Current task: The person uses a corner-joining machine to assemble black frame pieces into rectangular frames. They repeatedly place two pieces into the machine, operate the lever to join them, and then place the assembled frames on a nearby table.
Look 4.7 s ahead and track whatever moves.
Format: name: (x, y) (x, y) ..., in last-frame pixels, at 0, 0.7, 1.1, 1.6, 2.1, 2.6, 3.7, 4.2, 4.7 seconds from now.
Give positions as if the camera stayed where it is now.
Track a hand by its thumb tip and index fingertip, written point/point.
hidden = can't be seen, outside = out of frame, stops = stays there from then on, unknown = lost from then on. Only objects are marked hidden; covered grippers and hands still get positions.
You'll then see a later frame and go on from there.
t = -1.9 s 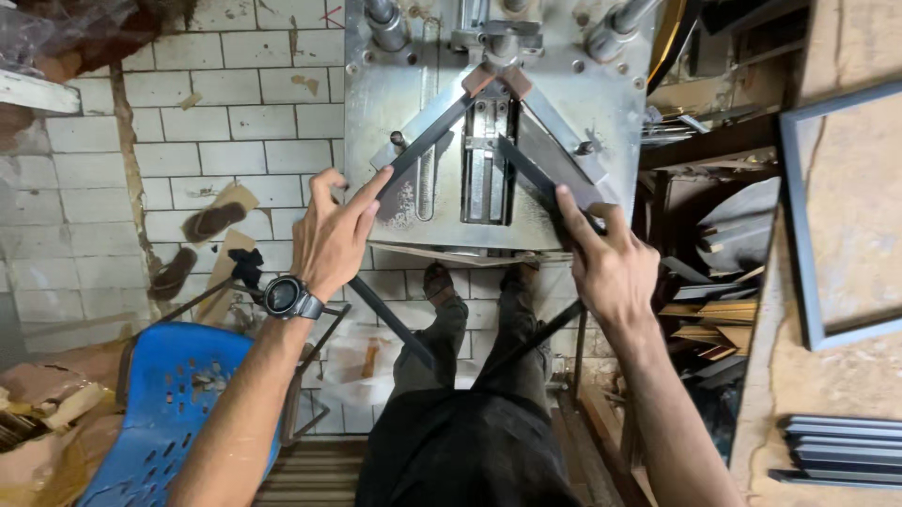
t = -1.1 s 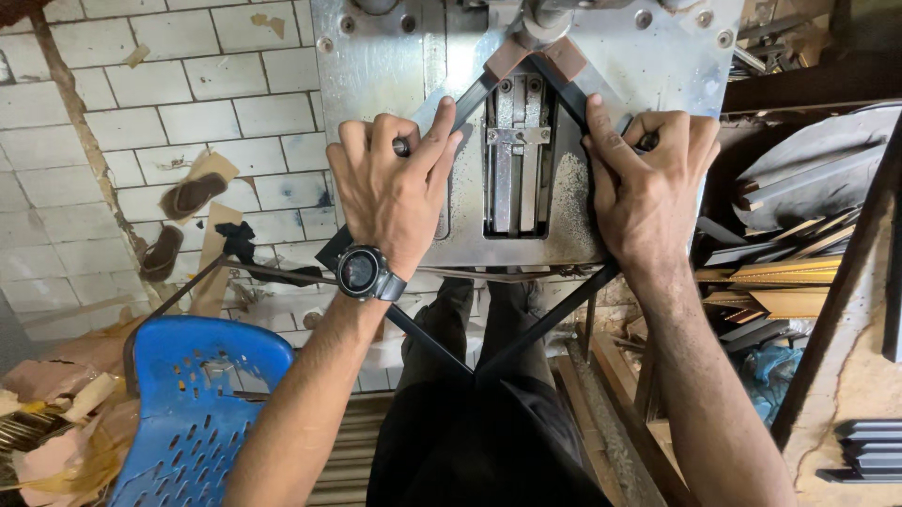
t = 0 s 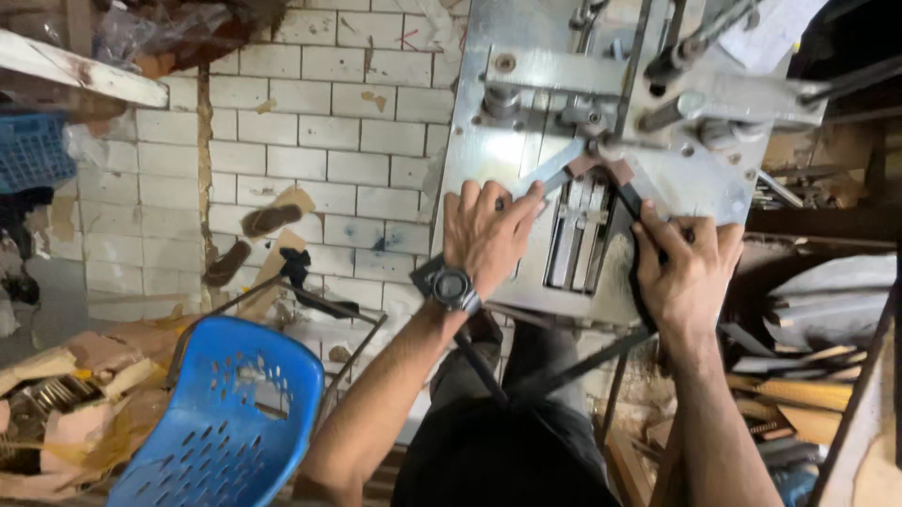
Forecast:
black rectangular frame: (543, 289) (493, 320) (510, 330) (532, 306) (547, 284) (542, 291) (533, 301) (506, 340) outside
left hand: (534, 201)/(539, 174) (391, 400)/(394, 393) (580, 250)/(569, 229) (552, 230)/(548, 206) (536, 214)/(541, 184) (535, 213)/(539, 183) (544, 205)/(543, 176) (472, 308)/(436, 298) (831, 406)/(882, 373)
right hand: (639, 224)/(646, 202) (544, 288)/(561, 261) (536, 432)/(543, 453) (636, 281)/(635, 256) (656, 247)/(658, 225) (657, 252)/(652, 229) (644, 236)/(638, 211) (578, 413)/(578, 390) outside

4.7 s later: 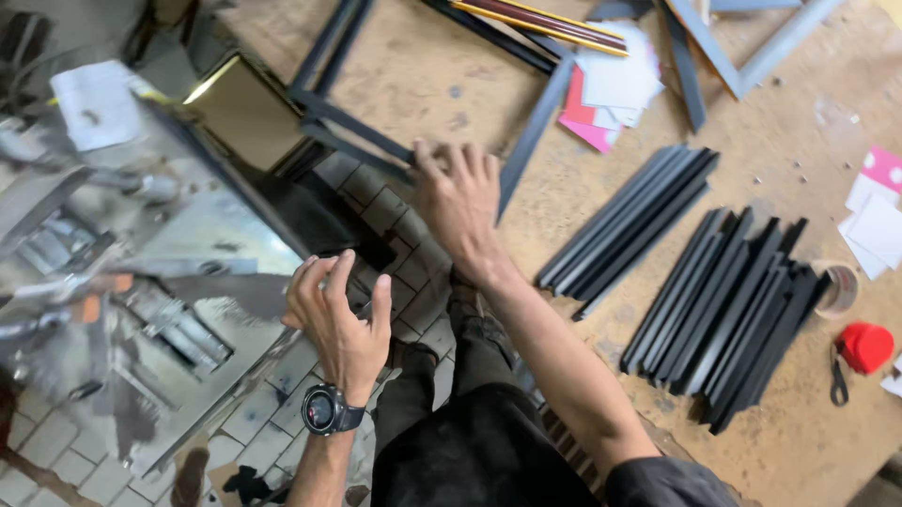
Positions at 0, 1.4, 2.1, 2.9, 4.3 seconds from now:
black rectangular frame: (444, 85) (445, 107) stops
long black frame strip: hidden (747, 275) (602, 247) (213, 241) (822, 337)
short black frame strip: hidden (668, 303) (353, 363) (132, 335) (706, 207)
left hand: (384, 277)/(344, 253) (660, 323)/(663, 266) (352, 393)/(329, 364) (155, 332)/(125, 314) (712, 244)/(708, 227)
right hand: (416, 174)/(417, 141) (680, 317)/(688, 300) (643, 240)/(611, 222) (252, 259)/(238, 249) (820, 356)/(807, 344)

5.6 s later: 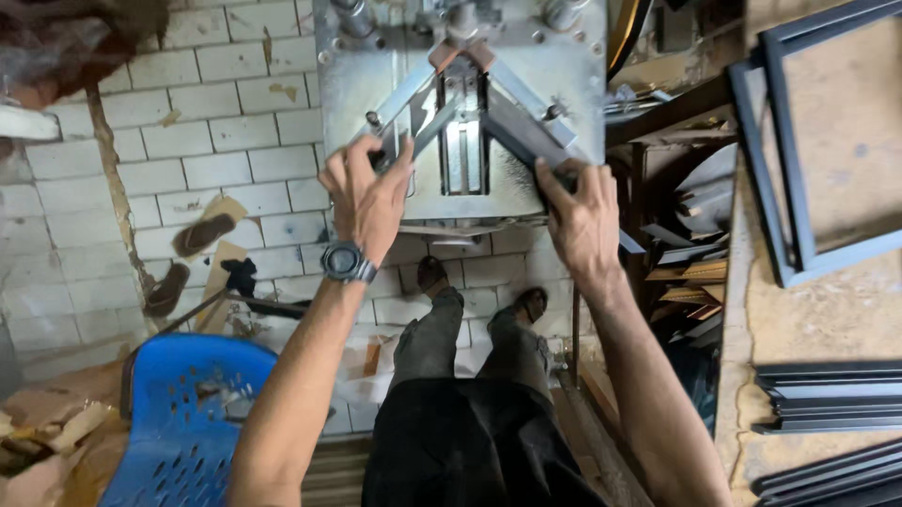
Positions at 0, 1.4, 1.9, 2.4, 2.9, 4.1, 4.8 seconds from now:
long black frame strip: (543, 169) (523, 135) (535, 136) (809, 295) outside outside outside
short black frame strip: (409, 152) (408, 144) (418, 128) (696, 187) outside outside outside
short black frame strip: hidden hidden hidden hidden hidden (698, 333) (379, 71)
long black frame strip: hidden hidden hidden hidden hidden (879, 358) (541, 139)
left hand: (408, 166)/(410, 142) (423, 125)/(420, 100) (434, 120)/(427, 102) (566, 292)/(555, 264) outside (588, 337)/(594, 300) (403, 98)/(409, 61)
right hand: (562, 193)/(546, 164) (521, 135)/(517, 117) (521, 128)/(524, 101) (800, 359)/(829, 351) outside outside (539, 155)/(525, 122)

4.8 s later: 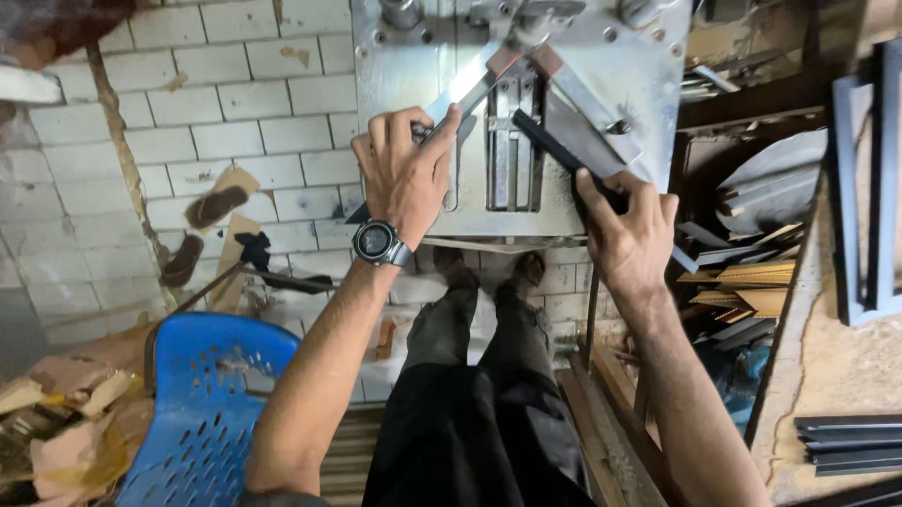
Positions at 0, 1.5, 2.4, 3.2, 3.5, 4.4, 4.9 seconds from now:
short black frame strip: (430, 141) outside outside stops
long black frame strip: (599, 186) outside outside (631, 127) (627, 126) (639, 124) (637, 131)
short black frame strip: hidden hidden (719, 381) (459, 126) (471, 121) (467, 128) (492, 140)
left hand: (447, 142)/(457, 108) outside (707, 412)/(713, 376) (487, 123)/(486, 87) (489, 126)/(484, 91) (498, 133)/(497, 102) (489, 171)/(481, 154)
right hand: (595, 200)/(583, 169) outside outside (642, 147)/(632, 121) (624, 130)/(620, 105) (633, 130)/(624, 102) (637, 167)/(688, 103)

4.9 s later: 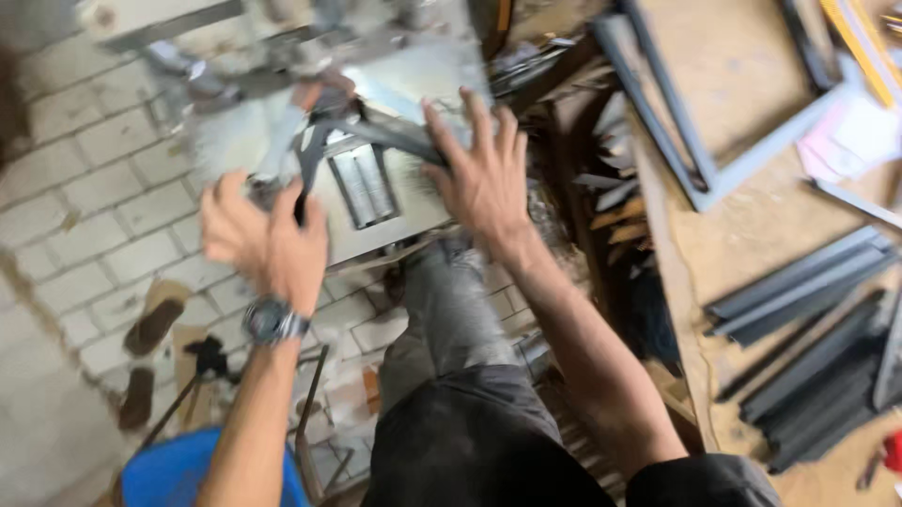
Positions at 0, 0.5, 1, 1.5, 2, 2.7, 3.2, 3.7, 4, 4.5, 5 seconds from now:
black rectangular frame: hidden hidden hidden hidden (369, 244) (382, 251) (378, 244) (381, 262) (379, 295) (396, 302) (386, 254)
long black frame strip: (889, 352) (889, 352) outside (517, 349) hidden hidden hidden hidden hidden hidden hidden
short black frame strip: (857, 201) (875, 224) outside (513, 158) hidden hidden hidden hidden hidden hidden hidden
long black frame strip: (416, 145) (414, 292) (411, 321) (299, 222) hidden hidden hidden hidden hidden hidden hidden
short black frame strip: (306, 183) (373, 381) (390, 411) (334, 378) hidden hidden hidden hidden hidden hidden hidden
left hand: (314, 208)/(301, 197) (373, 301)/(357, 287) (368, 335)/(360, 314) (281, 296)/(274, 259) (288, 254)/(286, 205) (329, 185)/(318, 165) (331, 193)/(319, 166) (366, 368)/(352, 360) (347, 399)/(363, 388) (389, 180)/(369, 167) (340, 195)/(322, 169)
right hand: (433, 171)/(437, 116) (880, 217)/(873, 194) (880, 254)/(890, 238) (567, 232)/(559, 197) (442, 163)/(426, 143) (433, 164)/(417, 140) (438, 164)/(415, 141) (456, 198)/(443, 159) (372, 231)/(367, 189) (468, 352)/(487, 374) (464, 192)/(447, 170)

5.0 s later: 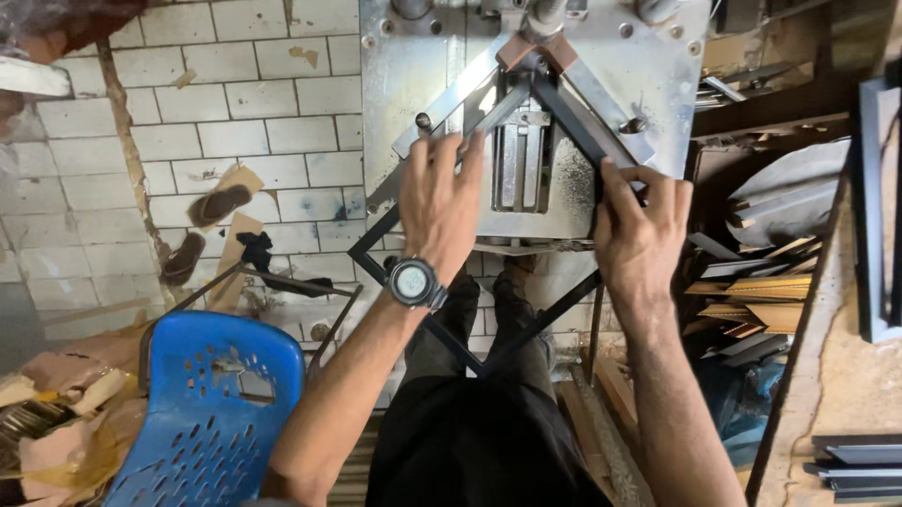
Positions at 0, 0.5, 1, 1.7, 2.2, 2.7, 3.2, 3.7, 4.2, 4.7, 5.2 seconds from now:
black rectangular frame: (500, 228) (502, 199) (501, 195) (492, 204) (631, 264) outside outside outside outside outside outside
left hand: (479, 149)/(475, 114) (469, 132)/(464, 98) (474, 123)/(473, 97) (460, 137)/(433, 76) (486, 217)/(446, 174) (778, 193)/(757, 130) (892, 252)/outside (854, 194)/outside outside outside outside
right hand: (609, 193)/(604, 162) (599, 150)/(594, 129) (593, 145)/(588, 119) (575, 143)/(578, 109) (618, 330)/(595, 307) (868, 187)/outside outside outside outside outside outside

